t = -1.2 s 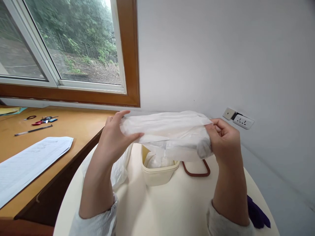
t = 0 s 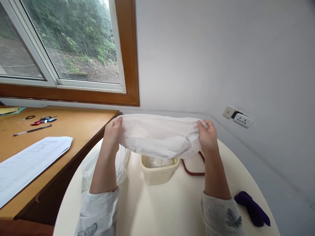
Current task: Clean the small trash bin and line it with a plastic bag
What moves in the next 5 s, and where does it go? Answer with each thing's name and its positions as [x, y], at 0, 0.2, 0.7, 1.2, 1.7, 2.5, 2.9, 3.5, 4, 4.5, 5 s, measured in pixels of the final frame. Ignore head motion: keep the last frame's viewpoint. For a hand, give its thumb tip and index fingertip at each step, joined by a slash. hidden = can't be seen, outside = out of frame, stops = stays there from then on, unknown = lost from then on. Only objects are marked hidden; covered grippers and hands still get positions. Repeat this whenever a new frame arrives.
white plastic liner bag: [160, 136] [160, 143] [160, 147] [162, 154] [158, 168] [159, 172] [162, 171] [163, 171] [162, 166] [160, 169] [159, 167]
left hand: [124, 119]/[126, 119] [128, 123]/[118, 111] [157, 150]/[159, 137] [154, 157]/[154, 163] [153, 165]/[156, 172] [149, 140]/[144, 137] [148, 136]/[144, 139] [138, 138]/[134, 140] [151, 133]/[147, 135] [148, 132]/[142, 137] [147, 130]/[143, 135]
right hand: [198, 121]/[199, 123] [189, 128]/[195, 121] [170, 136]/[164, 137] [172, 138]/[165, 143] [172, 173]/[163, 160] [180, 192]/[183, 199] [175, 139]/[174, 142] [177, 137]/[187, 142] [176, 125]/[176, 133] [169, 134]/[172, 126] [176, 128]/[176, 132]

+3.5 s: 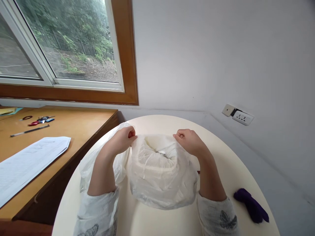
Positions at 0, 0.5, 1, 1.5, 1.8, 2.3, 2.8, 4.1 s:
left hand: [136, 137]/[132, 140] [150, 132]/[145, 134] [146, 131]/[140, 136] [145, 129]/[141, 134] [143, 132]/[139, 136] [152, 131]/[149, 129] [144, 128]/[140, 132] [151, 133]/[146, 141]
right hand: [176, 136]/[186, 141] [175, 124]/[174, 131] [168, 133]/[171, 125] [175, 127]/[174, 131] [180, 125]/[178, 129] [173, 133]/[177, 132] [174, 135]/[183, 141] [171, 132]/[174, 141]

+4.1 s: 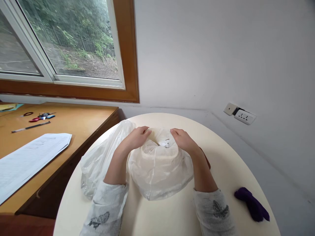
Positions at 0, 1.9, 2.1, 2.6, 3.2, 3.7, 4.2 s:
white plastic liner bag: [159, 164] [157, 208] [156, 193] [157, 187] [159, 179] [163, 186] [163, 184]
small cream trash bin: [159, 157] [159, 157] [159, 157] [160, 164] [161, 162] [164, 166] [162, 169]
right hand: [173, 130]/[176, 139] [180, 216]/[168, 228] [181, 230]/outside [181, 167]/[180, 154] [180, 173]/[176, 172] [174, 178]/[173, 158] [181, 220]/[170, 187]

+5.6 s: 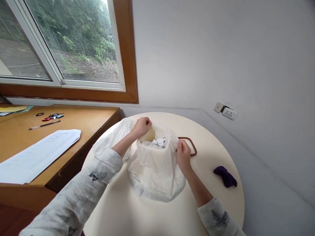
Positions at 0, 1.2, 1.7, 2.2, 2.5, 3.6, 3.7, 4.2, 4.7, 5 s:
white plastic liner bag: [157, 164] [156, 164] [156, 158] [158, 160] [154, 157] [161, 161] [161, 161] [160, 160] [155, 156] [156, 156]
left hand: [151, 123]/[152, 126] [149, 126]/[151, 129] [140, 146]/[142, 127] [153, 159]/[153, 140] [136, 141]/[139, 133] [156, 164]/[150, 164] [156, 162]/[149, 164] [155, 162]/[149, 163] [143, 150]/[151, 149] [142, 153]/[152, 149]
right hand: [180, 141]/[180, 149] [169, 131]/[174, 138] [172, 129]/[170, 129] [171, 144]/[163, 140] [169, 153]/[162, 144] [175, 140]/[176, 140] [175, 139]/[176, 140] [168, 136]/[165, 129] [175, 134]/[185, 143] [175, 132]/[185, 141]

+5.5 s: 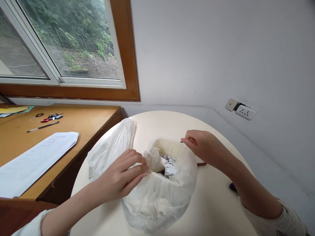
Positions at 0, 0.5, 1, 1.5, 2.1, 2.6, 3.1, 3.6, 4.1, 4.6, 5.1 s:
white plastic liner bag: [161, 184] [157, 185] [161, 185] [173, 187] [164, 184] [164, 179] [164, 173] [166, 172] [166, 169] [171, 171] [159, 170]
small cream trash bin: [165, 174] [165, 174] [165, 174] [165, 174] [167, 172] [166, 166] [167, 162] stops
left hand: [141, 172]/[151, 171] [146, 170]/[153, 169] [155, 183]/[161, 173] [166, 197]/[175, 184] [160, 186]/[156, 179] [159, 182]/[143, 148] [145, 170]/[144, 148] [163, 172]/[169, 172] [158, 170]/[164, 168] [166, 170]/[177, 169] [159, 131]/[159, 131]
right hand: [186, 141]/[197, 148] [160, 168]/[158, 169] [162, 170]/[166, 175] [171, 179]/[169, 181] [180, 183]/[175, 148] [171, 184]/[172, 157] [197, 166]/[198, 145] [182, 170]/[174, 161] [196, 157]/[191, 149] [186, 163]/[182, 159] [188, 162]/[184, 161]

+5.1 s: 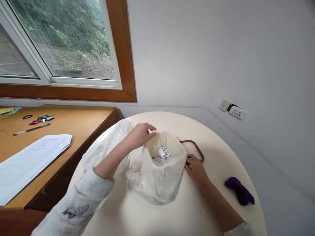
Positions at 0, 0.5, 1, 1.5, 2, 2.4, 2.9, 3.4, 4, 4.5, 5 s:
white plastic liner bag: [157, 170] [157, 167] [160, 174] [162, 169] [160, 160] stops
small cream trash bin: [164, 162] [164, 160] [166, 163] [168, 156] [161, 149] stops
brown bin rim ring: [192, 151] [195, 147] [203, 136] [189, 121] [164, 111] [162, 114] [160, 126] [161, 129] [161, 131] [162, 131] [162, 134]
left hand: [156, 131]/[156, 132] [149, 138]/[143, 141] [150, 150]/[153, 145] [160, 153]/[158, 152] [146, 114]/[146, 109] [151, 120]/[148, 109] [149, 121]/[146, 113] [153, 128]/[156, 120] [152, 130]/[158, 124] [152, 132]/[161, 124] [152, 133]/[161, 126]
right hand: [185, 162]/[181, 160] [190, 155]/[189, 156] [204, 152]/[204, 151] [193, 142]/[191, 141] [173, 134]/[169, 136] [163, 142]/[161, 143] [167, 146]/[168, 151] [165, 151]/[171, 155] [165, 151]/[170, 154] [165, 148]/[166, 150] [172, 142]/[173, 124]

